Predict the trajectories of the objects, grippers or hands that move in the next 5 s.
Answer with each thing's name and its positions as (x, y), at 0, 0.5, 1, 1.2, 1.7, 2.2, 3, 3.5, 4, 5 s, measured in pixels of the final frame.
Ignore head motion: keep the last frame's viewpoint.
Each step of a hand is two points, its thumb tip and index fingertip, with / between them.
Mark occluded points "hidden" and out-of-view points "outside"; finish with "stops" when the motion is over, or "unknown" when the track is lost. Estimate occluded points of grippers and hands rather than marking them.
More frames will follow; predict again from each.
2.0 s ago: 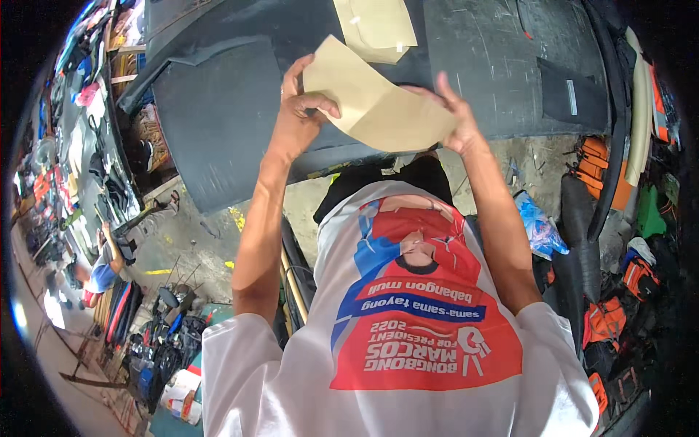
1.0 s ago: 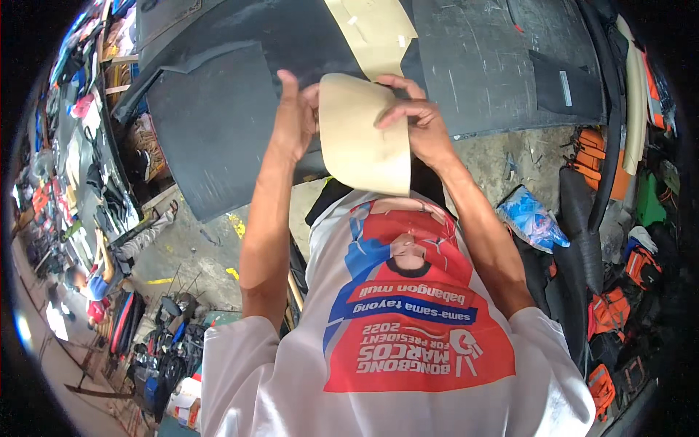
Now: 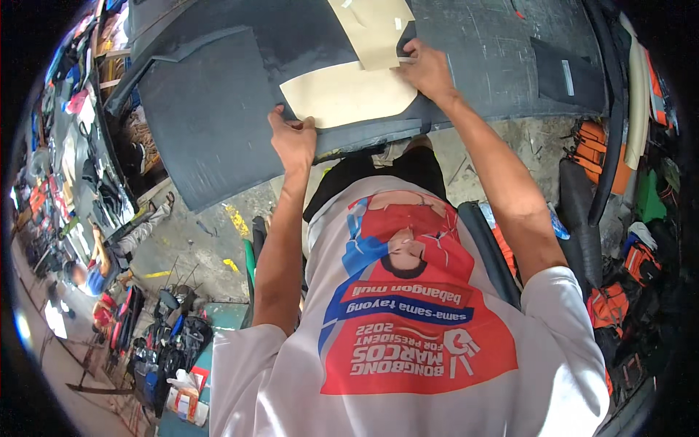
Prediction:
left hand: (308, 118)/(283, 108) (312, 122)/(291, 107) (325, 109)/(351, 96) (326, 109)/(350, 98) (333, 111)/(348, 94) (336, 111)/(339, 90) (353, 114)/(347, 88) (358, 113)/(349, 87) (358, 111)/(349, 83) (345, 121)/(329, 88)
right hand: (394, 68)/(405, 51) (402, 73)/(414, 52) (402, 72)/(413, 52) (403, 73)/(414, 53) (415, 96)/(420, 72) (414, 98)/(419, 72) (415, 99)/(420, 73) (414, 100)/(418, 73) (415, 98)/(420, 71) outside

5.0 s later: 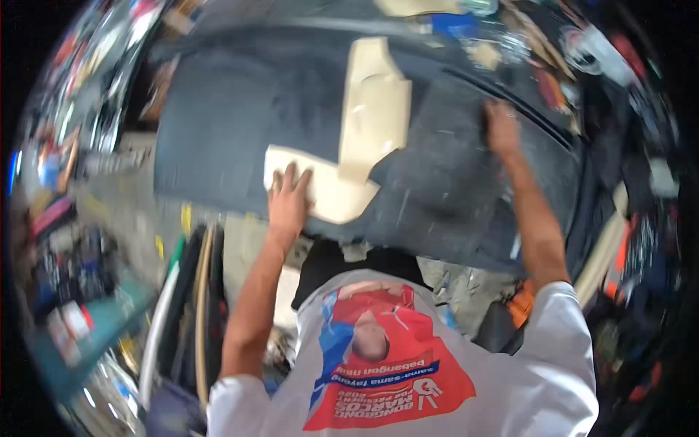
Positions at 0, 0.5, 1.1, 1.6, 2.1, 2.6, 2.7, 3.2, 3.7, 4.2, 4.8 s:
curved beige paper template: (322, 186) (317, 181) (301, 169) (310, 176) stops
flat dark metal weight: hidden (439, 145) (317, 185) (323, 187) stops
utility knife: (494, 167) (494, 167) (494, 167) (494, 167) (494, 167) (504, 160) (503, 172) (297, 222) (275, 223) (276, 227) (290, 232)
left hand: (306, 202)/(307, 170) (307, 198)/(293, 170) (310, 195)/(294, 172) (308, 193)/(291, 169) (277, 199)/(274, 182) (269, 203)/(275, 183) (269, 204)/(274, 183) (273, 198)/(279, 180) (276, 195)/(280, 182) stops
right hand: (493, 118)/(486, 101) (453, 159)/(452, 142) (321, 196)/(331, 174) (429, 164)/(439, 150) (491, 148)/(497, 136) (508, 143)/(509, 147) (509, 144)/(508, 148) (338, 215)/(334, 203) (316, 202)/(315, 193) (316, 202)/(317, 196) (332, 207)/(334, 200)

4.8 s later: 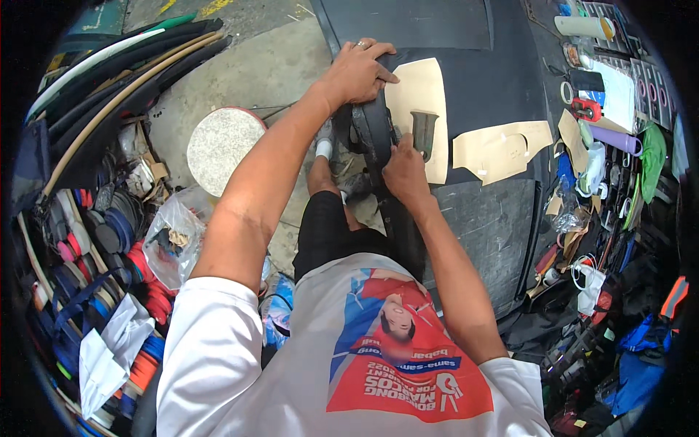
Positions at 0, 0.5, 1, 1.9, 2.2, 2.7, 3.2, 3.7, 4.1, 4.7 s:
curved beige paper template: (419, 109) (419, 109) (419, 109) (419, 109) (419, 109) (419, 109) (419, 114) (423, 120) (424, 130) (427, 134)
utility knife: (393, 131) (394, 135) (398, 154) (399, 164) (400, 181) (410, 230) (457, 102) (454, 86) (438, 79) (440, 81)
left hand: (379, 82)/(395, 79) (384, 97)/(394, 79) (386, 97)/(395, 78) (388, 107)/(396, 73) (389, 116)/(396, 78) (389, 106)/(396, 74) (401, 92)/(401, 82) (420, 94)/(419, 82) (423, 99)/(422, 74) (424, 102)/(425, 73)
right hand: (391, 149)/(399, 146) (394, 154)/(400, 149) (394, 169)/(402, 167) (401, 180)/(407, 179) (400, 196)/(406, 195) (410, 241)/(414, 239) (458, 120)/(461, 121) (459, 104)/(463, 105) (441, 92)/(444, 94) (441, 97)/(447, 95)

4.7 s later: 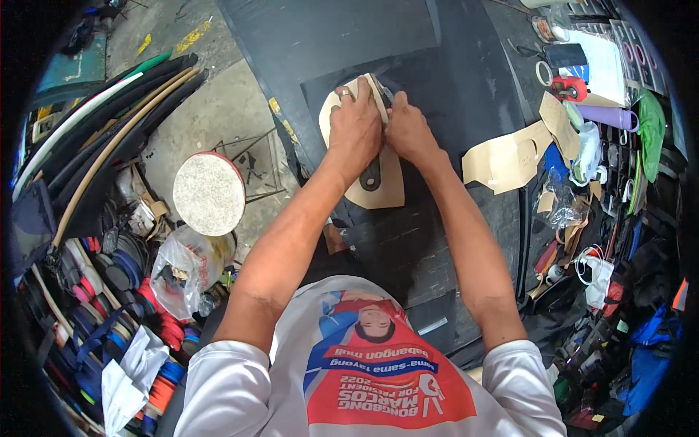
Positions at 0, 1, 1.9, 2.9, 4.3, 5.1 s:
curved beige paper template: (377, 158) (374, 152) (358, 129) (358, 128) (366, 130) (351, 158)
utility knife: (387, 96) (396, 141) (405, 171) (405, 205) (419, 276) (371, 223)
left hand: (371, 123)/(366, 92) (381, 133)/(365, 97) (390, 174)/(385, 130) (393, 190)/(384, 131) (395, 201)/(410, 197) (367, 209)/(379, 209)
right hand: (390, 113)/(398, 109) (402, 158)/(408, 157) (409, 185)/(414, 183) (406, 221)/(411, 219) (403, 281)/(404, 283) (357, 224)/(356, 228)

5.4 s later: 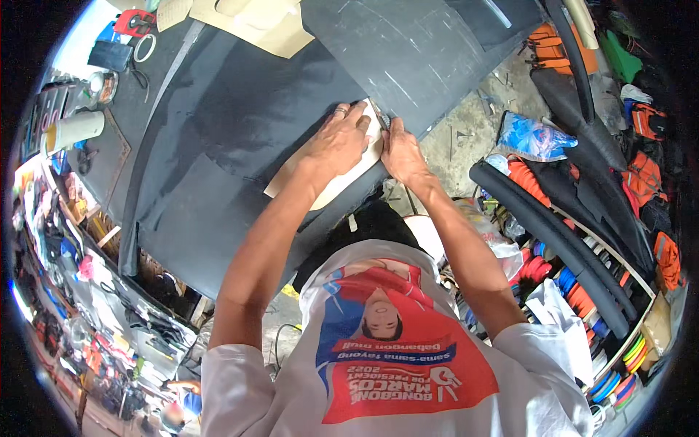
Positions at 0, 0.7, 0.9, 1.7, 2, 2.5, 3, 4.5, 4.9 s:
curved beige paper template: (325, 167) (319, 162) (320, 162) (319, 158) (320, 158) (302, 176) stops
utility knife: (383, 120) (384, 125) (391, 139) (394, 149) (396, 161) (391, 176) (303, 194) (302, 189) (312, 195)
left hand: (368, 137)/(365, 119) (372, 140)/(370, 126) (373, 141)/(372, 127) (372, 148)/(378, 133) (365, 147)/(371, 133) (282, 189)/(285, 179) (264, 191)/(281, 176) (262, 181)/(284, 171) (265, 183)/(284, 172)
right hand: (387, 136)/(393, 132) (387, 144)/(393, 136) (391, 159)/(398, 147) (399, 178)/(405, 162) (402, 173)/(407, 168) (394, 191)/(397, 181) (313, 205)/(314, 192) (311, 203)/(315, 194) (326, 208)/(330, 199)

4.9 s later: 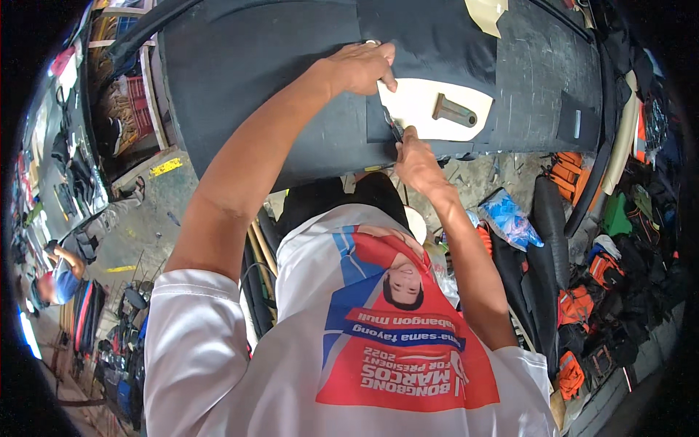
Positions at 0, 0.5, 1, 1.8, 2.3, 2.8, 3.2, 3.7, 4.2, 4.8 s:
utility knife: (394, 127) (395, 139) (403, 154) (394, 122) (387, 118) (385, 119) (400, 132) (401, 127) (408, 128) (421, 134)
left hand: (369, 83)/(392, 90) (373, 87)/(392, 89) (370, 96)/(389, 93) (356, 120)/(363, 104) (359, 114)/(365, 101) (358, 113)/(365, 100) (357, 113)/(365, 100) (369, 120)/(375, 106) stops
right hand: (398, 147)/(407, 142) (395, 157)/(402, 152) (410, 178)/(416, 171) (406, 135)/(407, 125) (399, 131)/(403, 122) (399, 133)/(400, 122) (410, 146)/(411, 134) (417, 137)/(413, 124) (425, 136)/(417, 122) (439, 139)/(431, 131)

